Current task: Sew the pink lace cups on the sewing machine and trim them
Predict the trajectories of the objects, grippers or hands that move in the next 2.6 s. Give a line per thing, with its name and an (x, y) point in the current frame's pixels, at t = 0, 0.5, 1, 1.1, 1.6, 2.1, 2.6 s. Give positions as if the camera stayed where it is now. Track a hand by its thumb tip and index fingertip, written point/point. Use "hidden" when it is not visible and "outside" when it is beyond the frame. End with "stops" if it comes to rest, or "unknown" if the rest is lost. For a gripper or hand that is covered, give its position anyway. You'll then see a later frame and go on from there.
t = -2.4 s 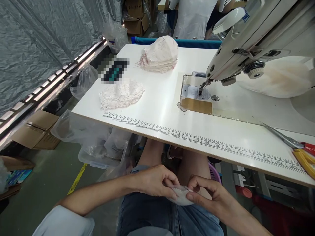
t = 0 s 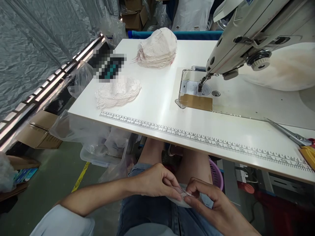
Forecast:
pink lace cup with mesh lining: (184, 196) (179, 188) (169, 99) (160, 81) (163, 53) (159, 50) (157, 49)
pale pink lace piece: (118, 92) (118, 92) (118, 92) (118, 92) (118, 92) (118, 92) (125, 95)
left hand: (185, 202)/(183, 196) (181, 195)/(181, 184) (115, 90)/(138, 93) (120, 57)/(141, 57) (154, 35)/(149, 23) (147, 39)/(149, 35) (126, 80)/(128, 83)
right hand: (184, 197)/(189, 202) (182, 189)/(182, 196) (166, 48)/(167, 64) (168, 27)/(169, 41) (174, 24)/(176, 23) unknown

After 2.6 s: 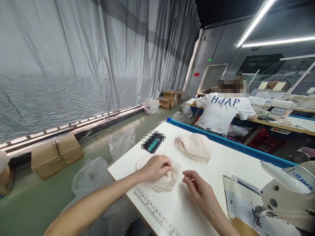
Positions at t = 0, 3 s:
pale pink lace piece: (161, 176) outside
left hand: (172, 168)/(172, 172) outside
right hand: (184, 175)/(182, 177) outside

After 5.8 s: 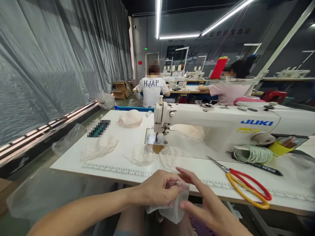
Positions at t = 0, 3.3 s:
sheer white mesh piece: (170, 203) (210, 199)
left hand: (178, 190)/(188, 191) (203, 180)/(200, 185)

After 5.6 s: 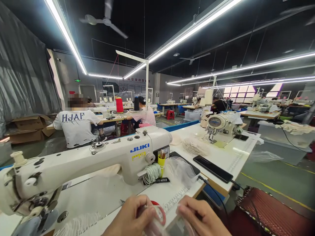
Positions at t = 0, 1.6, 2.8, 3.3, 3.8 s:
sheer white mesh piece: (167, 228) (156, 214) hidden hidden hidden
sheer white mesh fabric: (181, 170) (181, 170) (181, 170) (181, 171) (177, 163)
left hand: (162, 208)/(154, 219) (158, 185)/(159, 191) unknown

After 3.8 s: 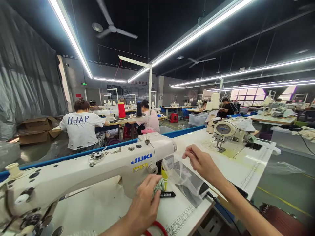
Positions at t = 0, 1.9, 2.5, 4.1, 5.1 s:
pale pink lace piece: hidden (89, 233) (103, 220) stops
left hand: (158, 191)/(163, 179) outside outside outside outside
right hand: (188, 153)/(186, 158) outside outside outside outside

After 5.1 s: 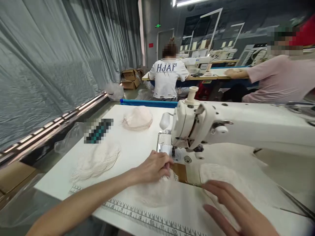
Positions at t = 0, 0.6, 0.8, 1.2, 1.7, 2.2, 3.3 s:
pale pink lace piece: (157, 187) (156, 188) (157, 186) (159, 188) (159, 189) (165, 191) (160, 170)
left hand: (171, 170)/(174, 164) (172, 167)/(175, 163) (171, 165)/(174, 163) (166, 164)/(174, 160) (166, 162)/(172, 165) (175, 182)/(170, 171) (170, 167)/(168, 165)
right hand: (200, 202)/(195, 183) (177, 179)/(177, 169) (180, 181)/(179, 179) (182, 179)/(175, 178) (180, 178)/(173, 176) (184, 185)/(176, 178) (181, 181)/(176, 172)

